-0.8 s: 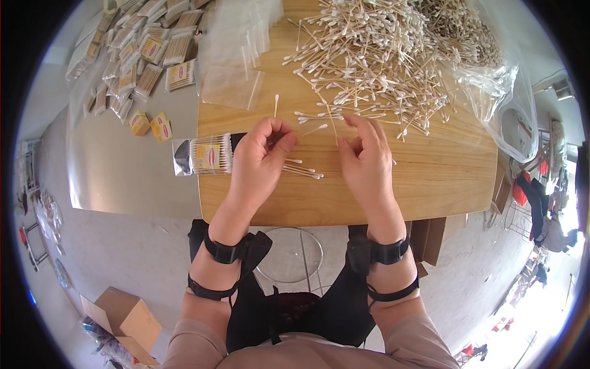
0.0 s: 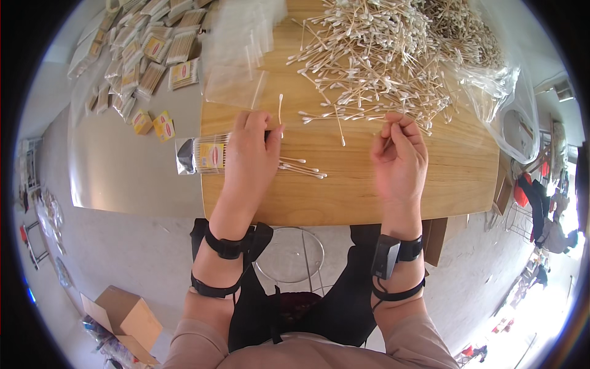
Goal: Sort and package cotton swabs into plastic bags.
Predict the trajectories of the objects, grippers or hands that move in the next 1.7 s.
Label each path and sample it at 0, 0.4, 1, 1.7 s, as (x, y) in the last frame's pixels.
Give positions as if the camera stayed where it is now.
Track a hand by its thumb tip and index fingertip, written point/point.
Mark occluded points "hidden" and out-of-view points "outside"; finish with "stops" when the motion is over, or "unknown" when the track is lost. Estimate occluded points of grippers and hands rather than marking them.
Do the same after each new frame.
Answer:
wooden cotton swab: (280, 114) (290, 112) (298, 132) (308, 155)
small bunch of cotton swabs: (387, 143) (352, 144) (374, 138) (374, 149)
wooden cotton swab: (339, 125) (339, 125) (339, 125) (298, 132)
left hand: (276, 127)/(267, 120) (278, 128)/(270, 128) (301, 136)/(313, 120) (282, 138)/(276, 132)
right hand: (396, 124)/(389, 116) (364, 129)/(353, 125) (385, 119)/(374, 113) (384, 121)/(377, 128)

